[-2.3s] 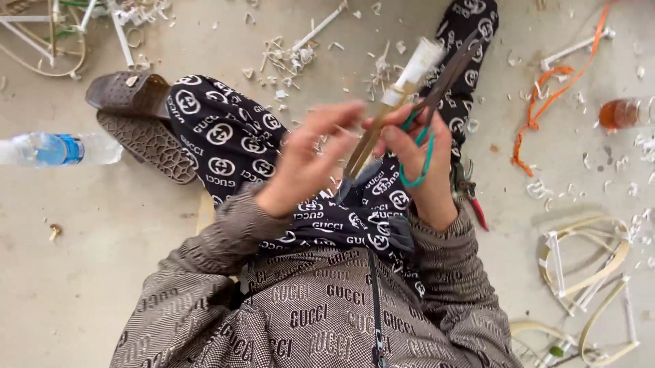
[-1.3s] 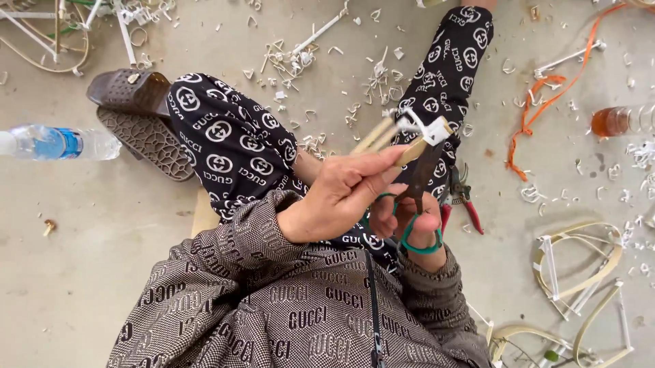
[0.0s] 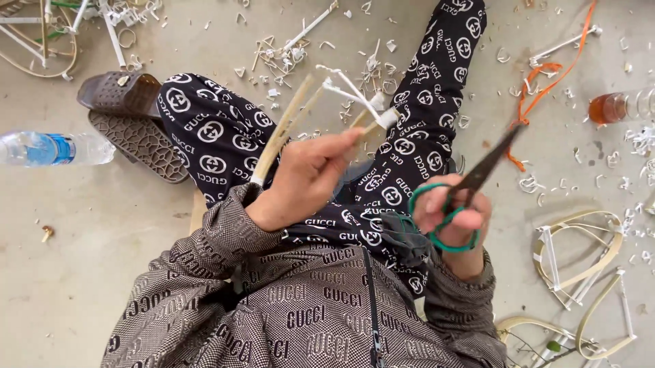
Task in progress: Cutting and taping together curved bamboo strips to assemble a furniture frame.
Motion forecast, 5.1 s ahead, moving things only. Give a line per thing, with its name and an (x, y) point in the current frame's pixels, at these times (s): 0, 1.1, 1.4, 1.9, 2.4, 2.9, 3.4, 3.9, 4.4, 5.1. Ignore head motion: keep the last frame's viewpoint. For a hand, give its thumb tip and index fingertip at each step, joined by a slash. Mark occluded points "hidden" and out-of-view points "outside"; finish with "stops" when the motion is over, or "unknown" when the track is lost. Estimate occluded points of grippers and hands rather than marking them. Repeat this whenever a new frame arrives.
green-handled scissors: (466, 192) (413, 182) (502, 171) (395, 198) (582, 182) (429, 181) (476, 130) (515, 125) (432, 162) (400, 187)
curved bamboo frame with white struts: (319, 125) (368, 134) (336, 126) (362, 131) (286, 135) (287, 122) (255, 117) (232, 139) (198, 114) (197, 114)
left hand: (355, 154)/(366, 131) (383, 176)/(400, 147) (367, 174)/(384, 153) (360, 165)/(372, 143) (338, 180)/(356, 162) (350, 182)/(368, 173) (338, 169)/(352, 150) (340, 161)/(355, 138) (326, 130)/(345, 106) (331, 131)/(356, 106)
right hand: (463, 218)/(422, 211) (435, 220)/(379, 208) (508, 200)/(454, 197) (437, 229)/(364, 227) (564, 191)/(531, 180) (390, 182)/(415, 161) (449, 137)/(461, 130) (525, 109)/(509, 104) (443, 176)/(392, 166) (439, 182)/(379, 224)

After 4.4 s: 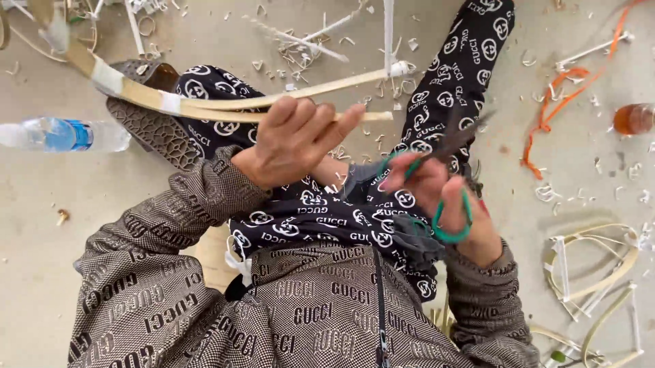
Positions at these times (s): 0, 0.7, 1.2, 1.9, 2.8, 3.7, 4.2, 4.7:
green-handled scissors: (442, 162) (408, 186) (434, 146) (407, 186) (418, 197) (409, 193) (438, 165) (479, 140)
curved bamboo frame with white struts: (210, 102) (209, 101) (231, 115) (211, 109) (216, 101) (215, 108) (241, 111) (382, 155)
left hand: (337, 125)/(357, 101) (342, 126)/(369, 102) (352, 149)/(362, 106) (345, 143)/(365, 106) (341, 145)/(368, 105) (349, 149)/(362, 112) (343, 144)/(365, 120) (332, 85)/(353, 68)
right hand: (453, 176)/(401, 165) (448, 183)/(385, 223) (459, 150)/(407, 162) (445, 180)/(384, 219) (455, 188)/(409, 234) (452, 190)/(383, 222) (468, 166)/(411, 171) (446, 144)/(443, 134)

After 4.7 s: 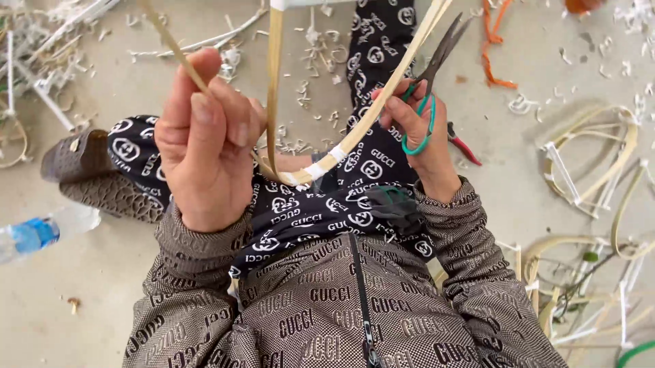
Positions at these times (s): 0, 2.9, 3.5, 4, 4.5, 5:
green-handled scissors: (427, 82) (481, 158) (601, 19) (434, 138) (473, 149) (374, 184)
curved bamboo frame with white struts: (588, 153) (515, 125) (515, 4) hidden hidden hidden
curved bamboo frame with white struts: (596, 169) (505, 120) (471, 122) (473, 118) (474, 71) (286, 93)
right hand: (393, 100)/(389, 89) (476, 164)/(492, 160) (576, 8)/(584, 12) (435, 145)/(447, 138) (459, 135)/(468, 138) (349, 182)/(356, 177)

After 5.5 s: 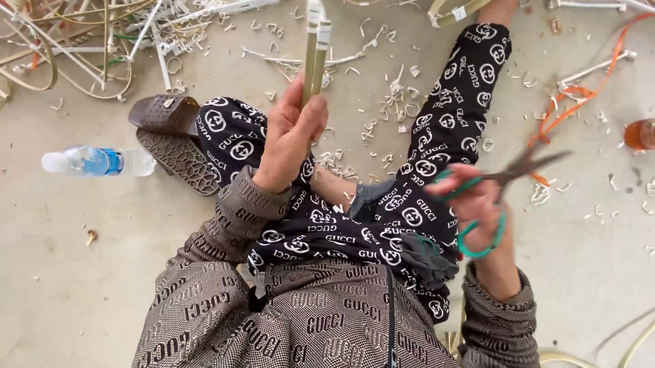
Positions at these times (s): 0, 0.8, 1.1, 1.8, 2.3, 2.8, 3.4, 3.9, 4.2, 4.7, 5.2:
green-handled scissors: (496, 186) (407, 194) (407, 185) (405, 202) (412, 190) (405, 203) (506, 183) (422, 172) (403, 208) (489, 206) (475, 121)
curved bamboo frame with white struts: (315, 61) (381, 131) (399, 139) (370, 129) (386, 144) (369, 133) (356, 142) (366, 159) (358, 190) (319, 142) (359, 154)
left hand: (326, 108)/(321, 64) (378, 177)/(399, 164) (381, 182)/(401, 173) (357, 157)/(378, 159) (371, 170)/(391, 177) (358, 164)/(374, 163) (356, 186)/(367, 184) (336, 188)/(346, 193) (337, 209)/(336, 215) (264, 153)/(272, 155) (284, 152)/(305, 160)
right hand: (490, 204)/(457, 168) (434, 218)/(376, 225) (437, 207)/(382, 208) (438, 224)/(368, 225) (443, 212)/(382, 221) (437, 230)/(372, 228) (542, 197)/(486, 204) (371, 178)/(386, 161) (378, 212)/(387, 202) (447, 220)/(455, 209) (460, 129)/(447, 123)

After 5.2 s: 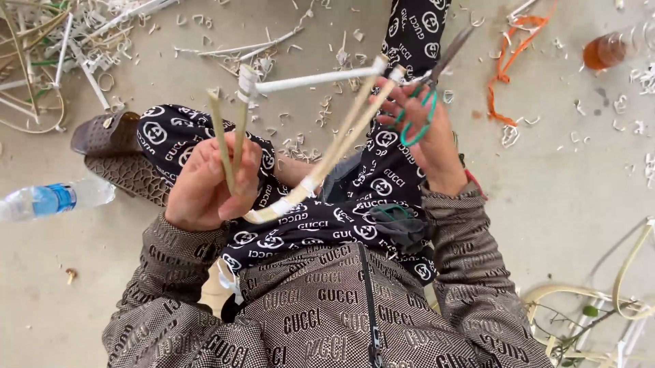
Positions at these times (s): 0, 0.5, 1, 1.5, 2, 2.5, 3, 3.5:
green-handled scissors: (428, 84) (416, 84) (377, 180) (383, 174) (373, 193) (378, 183) (384, 184) (371, 190)
curved bamboo frame with white struts: (297, 148) (345, 115) (347, 113) (367, 125) (338, 120) (337, 128) stops
left hand: (218, 159)/(247, 162) (306, 132)/(300, 101) (336, 134)/(354, 103) (353, 153)/(371, 123) (334, 147)/(345, 120) (337, 156)/(353, 126) (346, 167)/(359, 131) (340, 162)/(349, 128)
right hand: (413, 96)/(400, 91) (371, 109)/(378, 101) (404, 203)/(351, 211) (408, 201)/(356, 198) (406, 225)/(342, 220) (415, 210)/(354, 217) (425, 208)/(360, 220) (409, 214)/(348, 225)

